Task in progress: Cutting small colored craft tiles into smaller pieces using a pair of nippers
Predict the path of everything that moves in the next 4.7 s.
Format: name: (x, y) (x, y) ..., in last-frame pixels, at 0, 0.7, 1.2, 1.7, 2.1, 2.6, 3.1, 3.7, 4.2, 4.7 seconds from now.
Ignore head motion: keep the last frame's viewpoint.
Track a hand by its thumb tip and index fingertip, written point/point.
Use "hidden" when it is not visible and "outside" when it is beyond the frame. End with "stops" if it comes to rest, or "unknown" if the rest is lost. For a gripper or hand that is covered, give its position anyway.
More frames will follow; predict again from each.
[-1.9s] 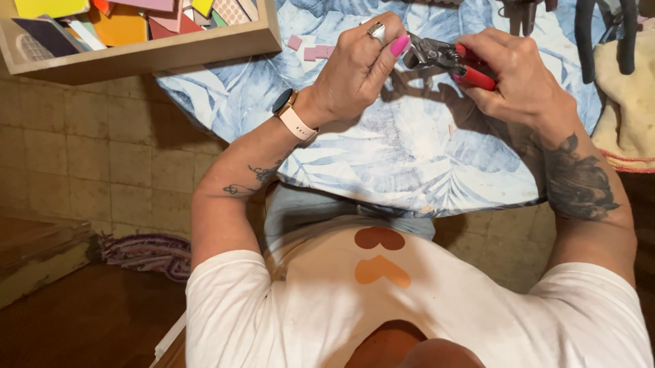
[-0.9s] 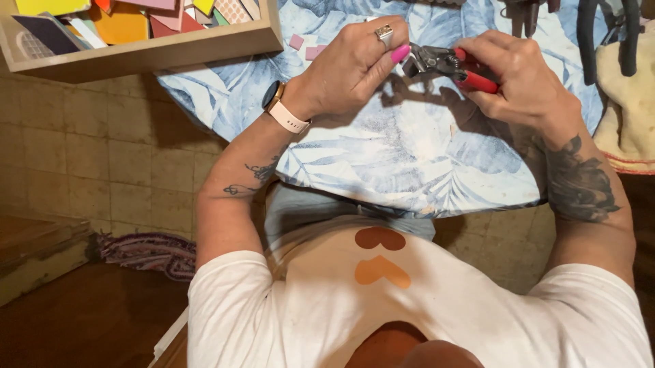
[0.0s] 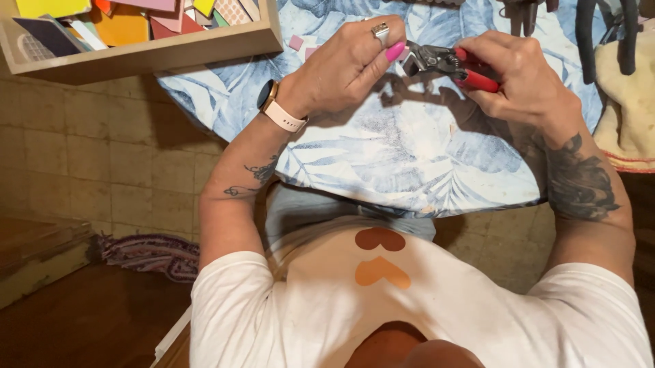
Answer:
red-handled tile nippers: (450, 63) (452, 61) (456, 58) (455, 57) (455, 60) (452, 62) (450, 65) (450, 70) (456, 49) (496, 40)
small pink tile: (403, 54) (404, 51) (411, 47) (410, 46) (407, 51) (406, 55) (403, 60) (404, 65) (403, 41) (399, 97)
left hand: (398, 46)/(385, 60) (399, 41)/(390, 59) (404, 41)/(375, 64) (404, 44)/(381, 65) (402, 42)/(386, 59) (403, 44)/(392, 58) (401, 51)/(387, 61) (400, 56)/(389, 65) (397, 35)/(389, 50) (370, 53)/(380, 55)
right hand: (473, 88)/(458, 47) (472, 84)/(457, 49) (474, 82)/(460, 39) (478, 82)/(465, 42) (480, 78)/(474, 64) (476, 86)/(459, 46) (475, 92)/(455, 45) (473, 87)/(458, 58) (473, 71)/(466, 46) (489, 54)/(489, 45)

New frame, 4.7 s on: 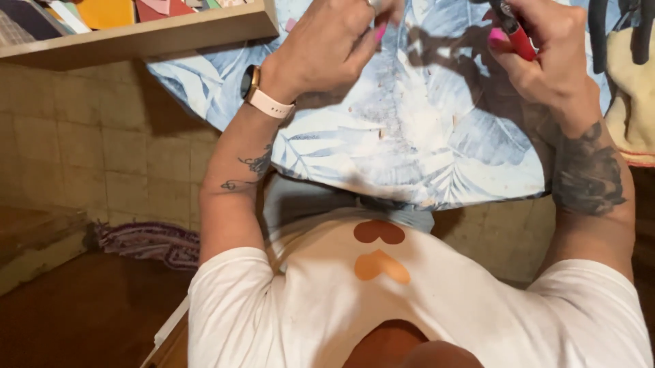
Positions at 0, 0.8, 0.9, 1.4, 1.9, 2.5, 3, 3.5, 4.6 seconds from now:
red-handled tile nippers: (509, 20) (490, 61) (487, 74) (500, 57) (500, 57) (500, 57) (500, 57) (491, 61) (479, 76)
small pink tile: (403, 83) (396, 145) (396, 145) (397, 151) (416, 102) (437, 68) (450, 75) (435, 63) (434, 43)
left hand: (372, 35)/(382, 36) (377, 138)/(373, 117) (378, 140)/(374, 125) (383, 144)/(386, 125) (377, 98)/(420, 94) (376, 55)/(442, 61) (421, 63)/(449, 84) (434, 53)/(419, 83) (427, 33)/(405, 71)
right hand: (498, 36)/(499, 26) (466, 86)/(526, 46) (467, 96)/(529, 48) (393, 152)/(408, 144) (411, 107)/(431, 93) (430, 78)/(462, 55) (443, 73)/(465, 65) (450, 95)/(497, 91) (485, 104)/(486, 62)

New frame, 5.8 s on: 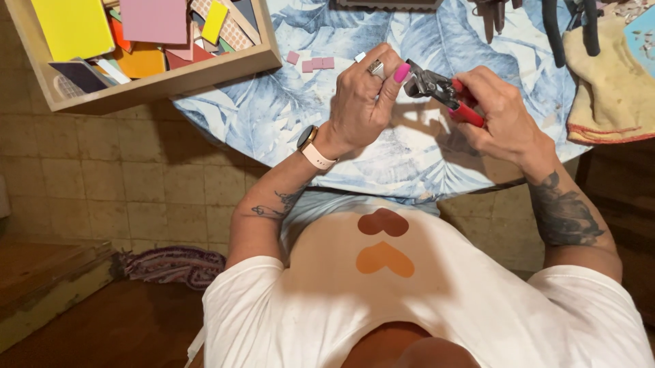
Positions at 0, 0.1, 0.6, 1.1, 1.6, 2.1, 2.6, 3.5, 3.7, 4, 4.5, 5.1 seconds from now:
red-handled tile nippers: (448, 93) (448, 95) (447, 94) (446, 95) (449, 97) (451, 98) (452, 100) (456, 100) (457, 99) (453, 101) (454, 106) (457, 78)
small pink tile: (407, 76) (407, 79) (405, 80) (404, 82) (406, 88) (406, 90) (406, 94) (414, 93) (413, 93) (411, 95) (409, 96) (399, 87)
left hand: (401, 75)/(381, 106) (401, 76)/(382, 108) (398, 75)/(375, 110) (399, 77)/(377, 112) (401, 78)/(393, 89) (401, 83)/(395, 91) (402, 85)/(393, 95) (409, 84)/(400, 92) (409, 85)/(399, 94) (406, 85)/(399, 93) (405, 87)/(395, 98) (392, 82)/(379, 112)
right hand: (461, 118)/(452, 89) (463, 119)/(452, 90) (462, 120)/(452, 91) (458, 117)/(450, 93) (464, 121)/(454, 83) (470, 122)/(458, 88) (472, 122)/(462, 98) (476, 123)/(461, 89) (479, 124)/(463, 91) (473, 126)/(458, 85) (473, 124)/(466, 109) (453, 105)/(488, 74)

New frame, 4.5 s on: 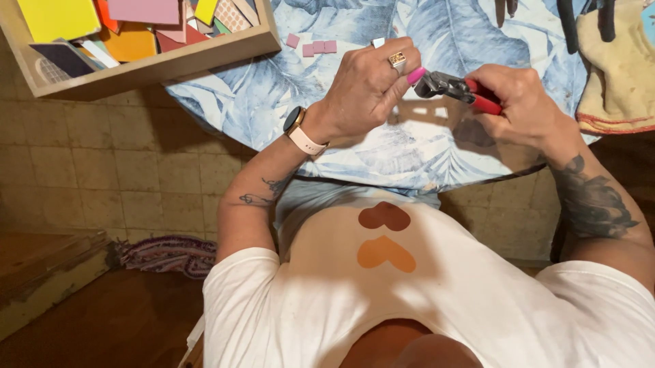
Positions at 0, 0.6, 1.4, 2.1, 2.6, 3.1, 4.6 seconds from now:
red-handled tile nippers: (462, 90) (466, 60) (464, 69) (470, 60) (465, 57) (466, 57) (514, 56)
small pink tile: (419, 79) (408, 70) (410, 71) hidden hidden hidden hidden
left hand: (416, 68)/(403, 81) (402, 64)/(385, 96) (407, 62)/(380, 89) outside outside outside (330, 53)/(327, 37)
right hand: (480, 110)/(473, 93) (461, 89)/(498, 57) (457, 93)/(490, 58) (459, 88)/(500, 45) (455, 86)/(498, 41) (456, 87)/(499, 41) (497, 79)/(491, 62)

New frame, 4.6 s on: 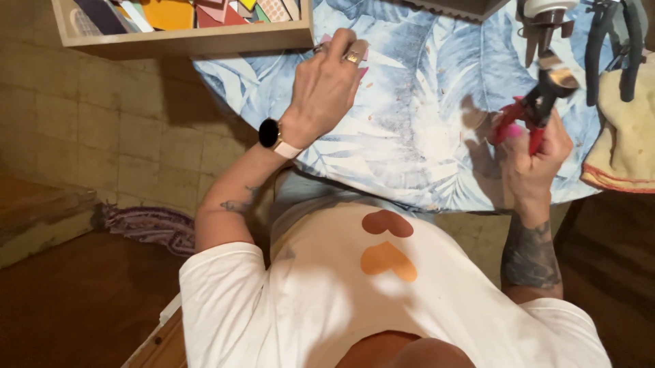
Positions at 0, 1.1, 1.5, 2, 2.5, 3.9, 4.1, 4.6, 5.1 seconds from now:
red-handled tile nippers: (538, 104) (514, 124) (511, 62) (474, 64) (473, 63) (467, 74) stops
small pink tile: (362, 53) (388, 69) (448, 31) (441, 37) (442, 39) (435, 58) stops
left hand: (359, 66)/(359, 51) (391, 72)/(387, 63) (446, 32)/(449, 27) (435, 35)/(436, 31) (439, 42)/(437, 40) (431, 55)/(414, 71) (428, 57)/(412, 71) (432, 61)/(417, 71) (429, 62)/(409, 81)
right hand: (518, 123)/(514, 105) (500, 135)/(489, 126) (509, 83)/(506, 70) (478, 85)/(480, 62) (478, 90)/(483, 54) (475, 96)/(480, 82) (475, 97)/(476, 81) (473, 101)/(472, 72) (472, 97)/(475, 81)

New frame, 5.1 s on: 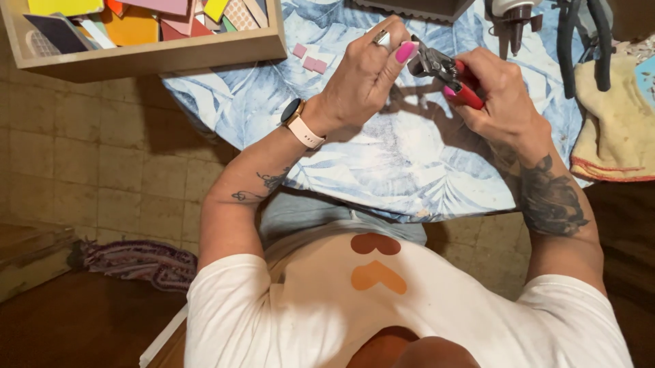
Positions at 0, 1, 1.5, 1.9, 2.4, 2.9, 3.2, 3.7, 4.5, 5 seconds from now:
small pink tile: (413, 51) (417, 58) (414, 61) (409, 64) (406, 73) (416, 59) (414, 61) (408, 68) (416, 60) (415, 61)
left hand: (406, 48)/(387, 73) (413, 52)/(394, 72) (411, 52)/(395, 69) (407, 55)/(390, 69) (407, 62)/(386, 75) (410, 54)/(386, 82) stops
right hand: (455, 92)/(456, 77) (456, 95)/(453, 70) (458, 97)/(452, 71) (460, 100)/(449, 67) (459, 102)/(451, 68) (462, 99)/(455, 69) (465, 97)/(460, 78) (460, 107)/(449, 66) (462, 98)/(457, 68) (459, 99)/(453, 69)

